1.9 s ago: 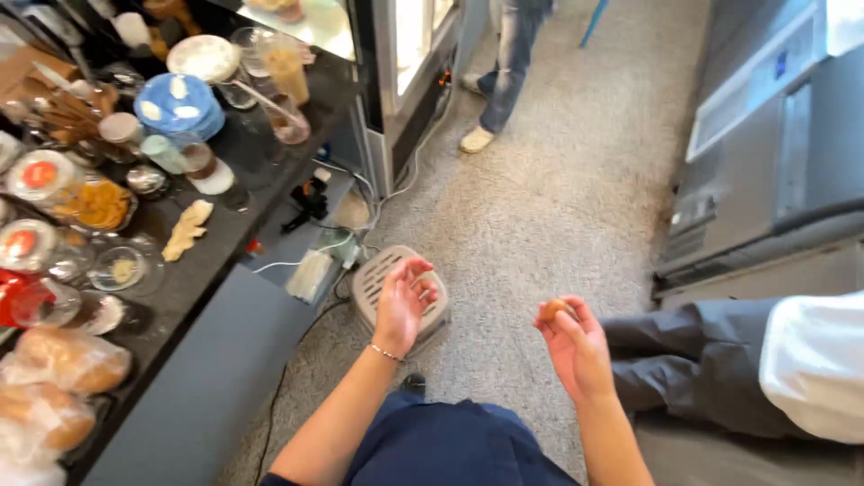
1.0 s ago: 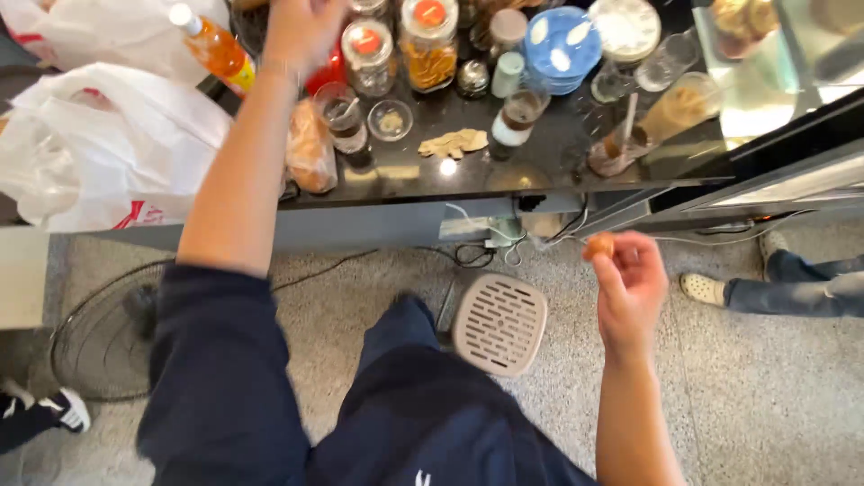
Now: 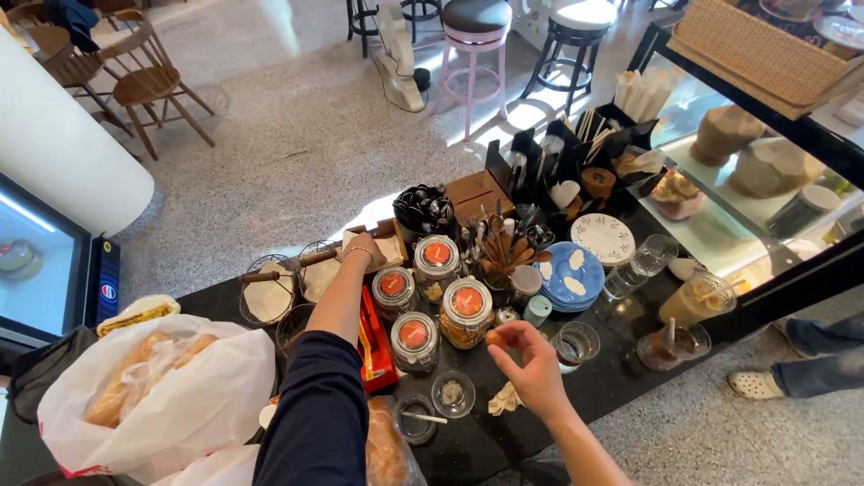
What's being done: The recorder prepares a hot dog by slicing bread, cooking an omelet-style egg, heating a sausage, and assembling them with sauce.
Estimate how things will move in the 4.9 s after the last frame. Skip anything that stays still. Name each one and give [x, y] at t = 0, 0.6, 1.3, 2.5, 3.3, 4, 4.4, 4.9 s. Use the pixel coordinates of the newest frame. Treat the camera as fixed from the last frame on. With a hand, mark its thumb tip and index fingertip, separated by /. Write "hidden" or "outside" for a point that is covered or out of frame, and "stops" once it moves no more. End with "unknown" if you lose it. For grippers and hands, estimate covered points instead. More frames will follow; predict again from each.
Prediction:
small sausage piece: [493, 337] hidden hidden hidden outside outside hidden hidden
cream paper napkin: [386, 248] [572, 311] outside outside outside outside outside outside
left hand: [383, 257]/[367, 250] [545, 328]/[549, 326] outside outside outside outside outside outside
right hand: [491, 348]/[497, 329] [562, 328]/[573, 312] outside outside outside outside unknown

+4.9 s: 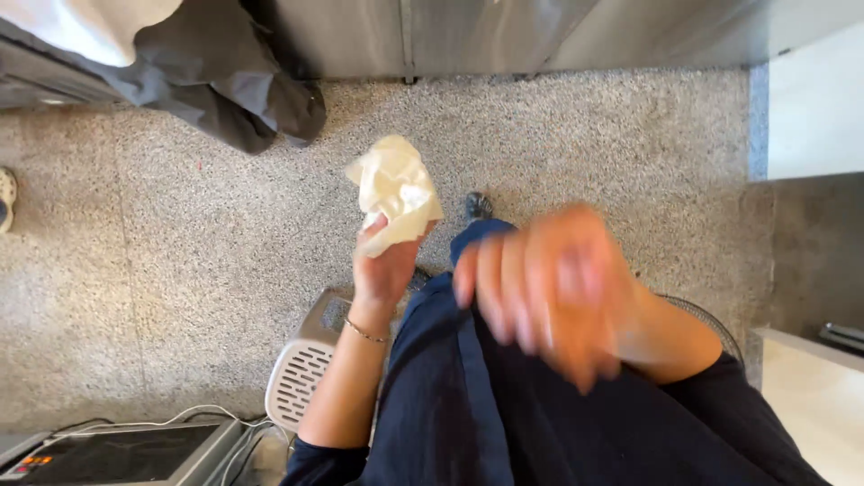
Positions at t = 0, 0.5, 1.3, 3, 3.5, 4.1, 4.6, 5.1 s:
cream paper napkin: [396, 192] [458, 101] outside hidden hidden hidden hidden hidden
left hand: [384, 221]/[393, 184] [446, 121]/[461, 101] outside outside outside [406, 356]/[405, 363] outside outside
right hand: [595, 338]/[544, 313] [629, 147]/[583, 61] outside unknown

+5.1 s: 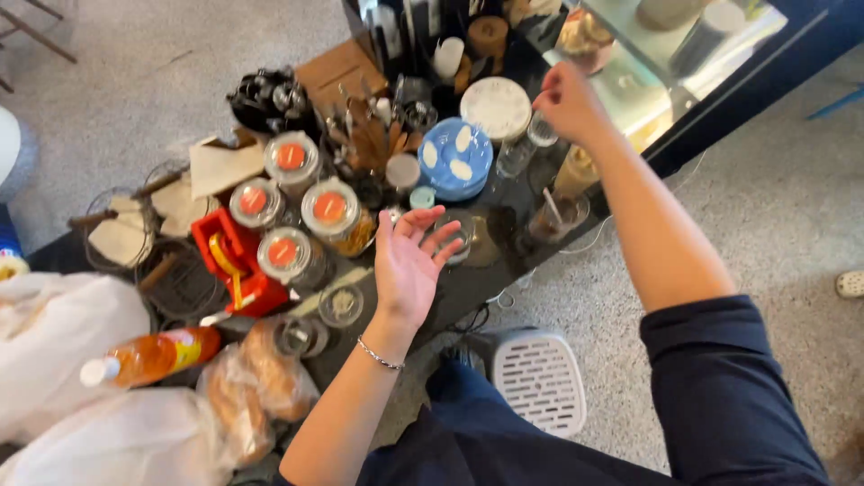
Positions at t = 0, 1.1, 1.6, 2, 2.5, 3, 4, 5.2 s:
white plate with floral rim: [495, 107] [499, 122] [498, 113] [469, 201] [417, 360] [412, 323] [409, 315] hidden
left hand: [382, 218]/[426, 218] [359, 162]/[392, 159] [353, 163]/[383, 158] [297, 277]/[323, 272] [353, 386]/[359, 390] [371, 347]/[375, 345] outside outside
right hand: [545, 104]/[551, 92] [508, 113]/[536, 84] [519, 91]/[524, 80] unknown

